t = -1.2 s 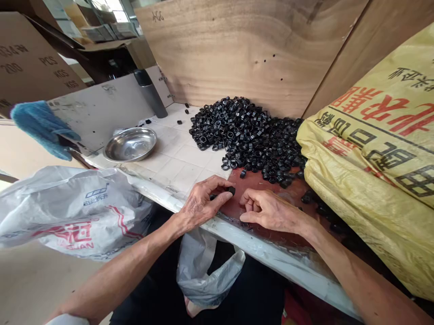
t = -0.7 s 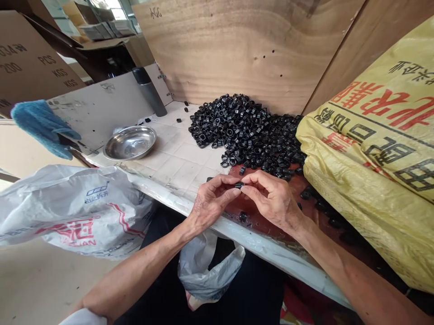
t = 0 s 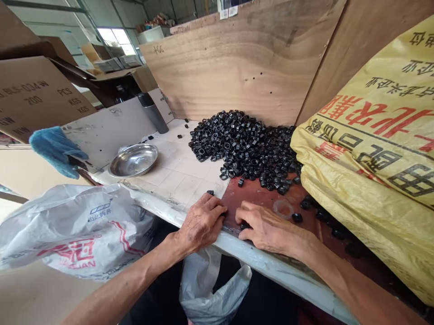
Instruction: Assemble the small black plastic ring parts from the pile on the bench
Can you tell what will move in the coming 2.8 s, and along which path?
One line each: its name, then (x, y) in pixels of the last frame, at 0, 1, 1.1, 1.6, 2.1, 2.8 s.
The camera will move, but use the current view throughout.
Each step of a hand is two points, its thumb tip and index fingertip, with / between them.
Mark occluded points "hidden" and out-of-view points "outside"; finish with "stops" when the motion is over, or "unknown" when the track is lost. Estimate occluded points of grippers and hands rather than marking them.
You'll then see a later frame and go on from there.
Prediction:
small black plastic ring: (224, 214) (247, 181) (246, 181) (245, 178) (247, 178) (248, 182)
small black plastic ring part: (244, 226) (252, 182) (251, 182) stops
left hand: (224, 216)/(230, 213) (250, 186)/(250, 178) (250, 184)/(250, 178) (248, 183)/(245, 176) (247, 183)/(243, 186) (250, 187)/(250, 181)
right hand: (246, 231)/(246, 228) (254, 186)/(254, 182) (253, 186)/(254, 182) (255, 181)/(257, 179) (255, 181)/(258, 179) (254, 182)/(254, 184)

